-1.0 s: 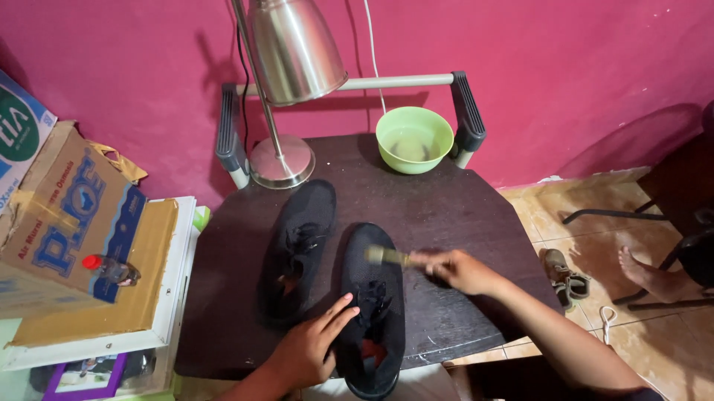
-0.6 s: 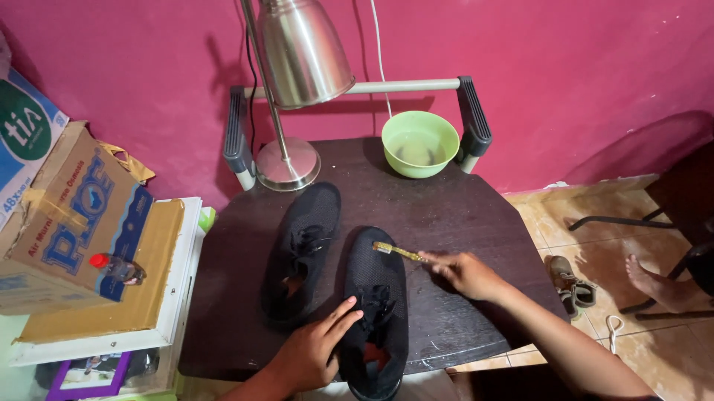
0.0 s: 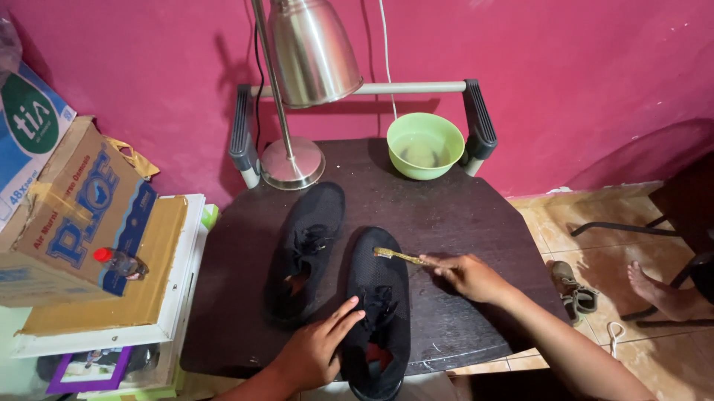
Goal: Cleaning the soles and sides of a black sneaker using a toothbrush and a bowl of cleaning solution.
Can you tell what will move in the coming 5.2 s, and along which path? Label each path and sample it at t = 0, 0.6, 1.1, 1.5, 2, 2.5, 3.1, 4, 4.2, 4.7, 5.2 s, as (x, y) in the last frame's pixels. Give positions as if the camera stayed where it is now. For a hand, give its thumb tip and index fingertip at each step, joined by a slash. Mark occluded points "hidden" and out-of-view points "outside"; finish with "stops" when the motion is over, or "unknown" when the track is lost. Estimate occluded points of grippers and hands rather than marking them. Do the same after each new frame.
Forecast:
yellow toothbrush: (409, 258) (405, 267) (409, 284) (406, 287) (404, 258) (409, 284) (406, 280) (391, 275) (394, 275) (397, 255) (402, 259)
right hand: (438, 282)/(418, 269) (433, 284)/(417, 274) (439, 288)/(419, 275) (443, 284)/(428, 286) (435, 284)/(415, 270) (440, 282)/(420, 275) (438, 276)/(422, 275) (417, 269)/(403, 265) (420, 266)/(421, 280) (418, 258)/(432, 270) (427, 270)/(437, 279)

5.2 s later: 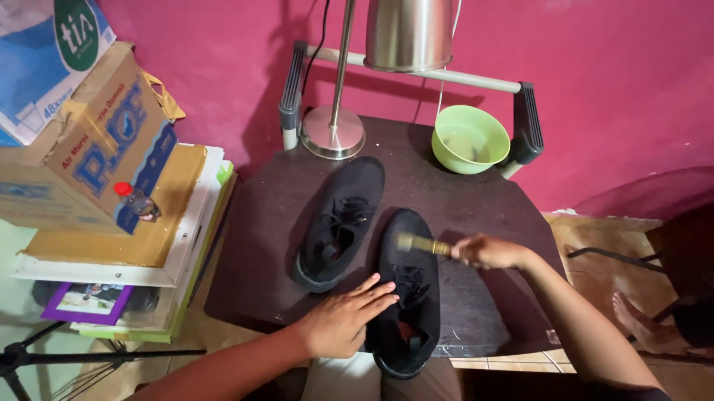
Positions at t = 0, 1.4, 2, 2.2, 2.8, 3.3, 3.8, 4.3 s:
yellow toothbrush: (431, 246) (432, 252) (429, 260) (430, 265) (432, 242) (430, 248) (438, 258) (455, 245)
left hand: (362, 325)/(396, 298) (333, 311)/(385, 276) (310, 278)/(378, 265) (313, 275)/(380, 265) (348, 302)/(383, 278) (392, 327)/(404, 302) (410, 292)/(403, 259) (404, 283)/(402, 269)
right hand: (455, 260)/(463, 271) (461, 257)/(454, 260) (456, 262)/(459, 276) (455, 272)/(461, 287) (457, 259)/(452, 264) (455, 256)/(455, 265) (466, 254)/(462, 264) (481, 250)/(476, 258)

